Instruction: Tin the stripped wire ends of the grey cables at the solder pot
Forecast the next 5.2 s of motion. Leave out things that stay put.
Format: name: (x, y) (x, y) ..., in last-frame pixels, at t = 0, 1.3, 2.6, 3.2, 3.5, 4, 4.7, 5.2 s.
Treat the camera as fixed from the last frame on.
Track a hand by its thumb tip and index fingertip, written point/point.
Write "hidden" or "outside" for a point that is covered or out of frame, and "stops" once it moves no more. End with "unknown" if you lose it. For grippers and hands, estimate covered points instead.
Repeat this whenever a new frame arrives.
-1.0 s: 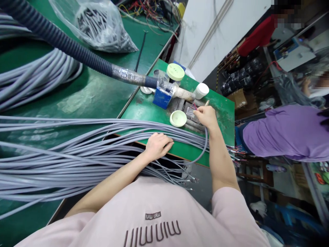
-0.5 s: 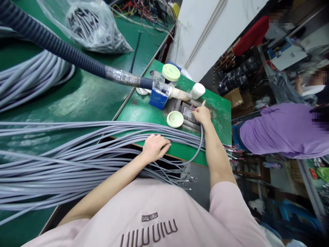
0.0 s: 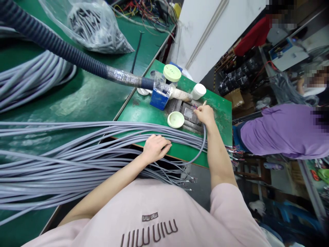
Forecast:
grey cable with stripped wire ends: (204, 143) (203, 143) (198, 157) (185, 171) (187, 177) (186, 175) (181, 177) (176, 176)
left hand: (171, 145)/(169, 145) (170, 145)/(169, 145) (171, 146)/(171, 146) (178, 149)/(178, 147) (178, 150)/(180, 151) (182, 151)/(185, 151) (188, 164)/(185, 168) (185, 164)/(183, 166)
right hand: (195, 111)/(195, 114) (195, 111)/(195, 114) (189, 129)/(189, 135) (179, 146)/(180, 155) (183, 153)/(178, 145) (184, 157)/(182, 143) (184, 151)/(186, 159) (198, 142)/(196, 146)

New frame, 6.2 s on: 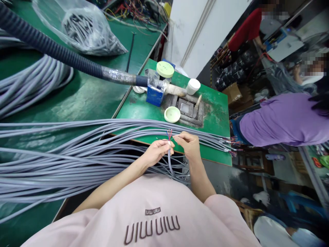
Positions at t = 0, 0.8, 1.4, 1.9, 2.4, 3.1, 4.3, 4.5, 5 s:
grey cable with stripped wire ends: (170, 162) (167, 163) (210, 138) (195, 132) (191, 134) (200, 127) (201, 122) (222, 131) (221, 150)
left hand: (171, 145)/(173, 146) (166, 140)/(167, 144) (161, 133)/(162, 132) stops
right hand: (175, 137)/(174, 139) (169, 153)/(159, 151) (195, 115)/(189, 114) (178, 109)/(176, 111) (175, 111)/(173, 113) (193, 101)/(190, 103) (196, 101)/(194, 103) (209, 107)/(204, 107) (208, 129)/(204, 128)

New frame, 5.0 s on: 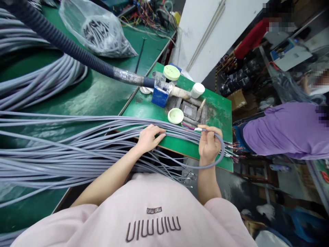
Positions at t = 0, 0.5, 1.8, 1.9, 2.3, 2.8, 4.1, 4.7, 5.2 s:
grey cable with stripped wire ends: (222, 152) (193, 179) (183, 159) (182, 159) (181, 156) (181, 155) (175, 154) stops
left hand: (165, 134)/(166, 133) (180, 149)/(183, 156) (177, 142)/(176, 154) (177, 142)/(178, 152) (176, 142)/(176, 146) (171, 138)/(170, 138) (170, 136)/(170, 135) (169, 133)/(167, 135) (168, 132)/(166, 135)
right hand: (210, 131)/(207, 130) (184, 161)/(180, 160) (183, 152)/(178, 160) (183, 152)/(177, 160) (182, 150)/(177, 157) (182, 148)/(178, 156) (177, 148)/(174, 156) (175, 148)/(172, 155) (174, 147)/(172, 154)

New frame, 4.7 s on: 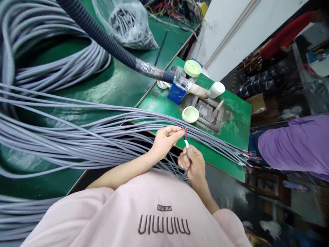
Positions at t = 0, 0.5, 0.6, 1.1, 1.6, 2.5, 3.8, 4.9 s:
right hand: (189, 147)/(185, 155) (189, 146)/(185, 153) (188, 146)/(185, 153) (189, 144)/(185, 152) (188, 144)/(184, 151) (187, 144)/(183, 151) (187, 141)/(185, 149) (191, 135)/(190, 137)

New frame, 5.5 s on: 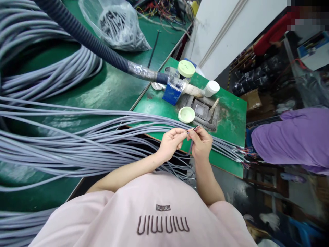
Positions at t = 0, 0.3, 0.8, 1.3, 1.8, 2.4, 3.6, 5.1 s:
grey cable with stripped wire ends: (191, 152) (202, 141) (198, 139) (208, 135) (207, 133) (210, 133) (186, 151) (187, 153)
left hand: (188, 133)/(186, 134) (179, 129)/(180, 128) (175, 129)/(174, 130) (175, 129)/(174, 129) (175, 129)/(174, 129) (175, 129)/(174, 129) (186, 134)/(186, 139) (185, 133)/(185, 139)
right hand: (190, 130)/(190, 135) (195, 116)/(196, 120) (188, 114)/(188, 117) (201, 107)/(201, 109) (204, 108)/(204, 110) (205, 105)/(205, 109) (185, 153)/(181, 159) (186, 156)/(183, 164)

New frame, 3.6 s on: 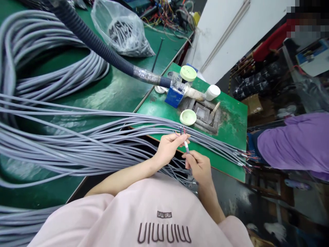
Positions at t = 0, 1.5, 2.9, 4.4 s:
grey cable with stripped wire ends: (188, 152) (189, 154) (190, 153) (195, 150)
left hand: (188, 135)/(188, 140) (187, 134)/(187, 140) (185, 134)/(180, 133) (187, 144)/(189, 141)
right hand: (187, 154)/(183, 160) (188, 157)/(185, 165) (190, 154)/(186, 162) (189, 146)/(184, 138)

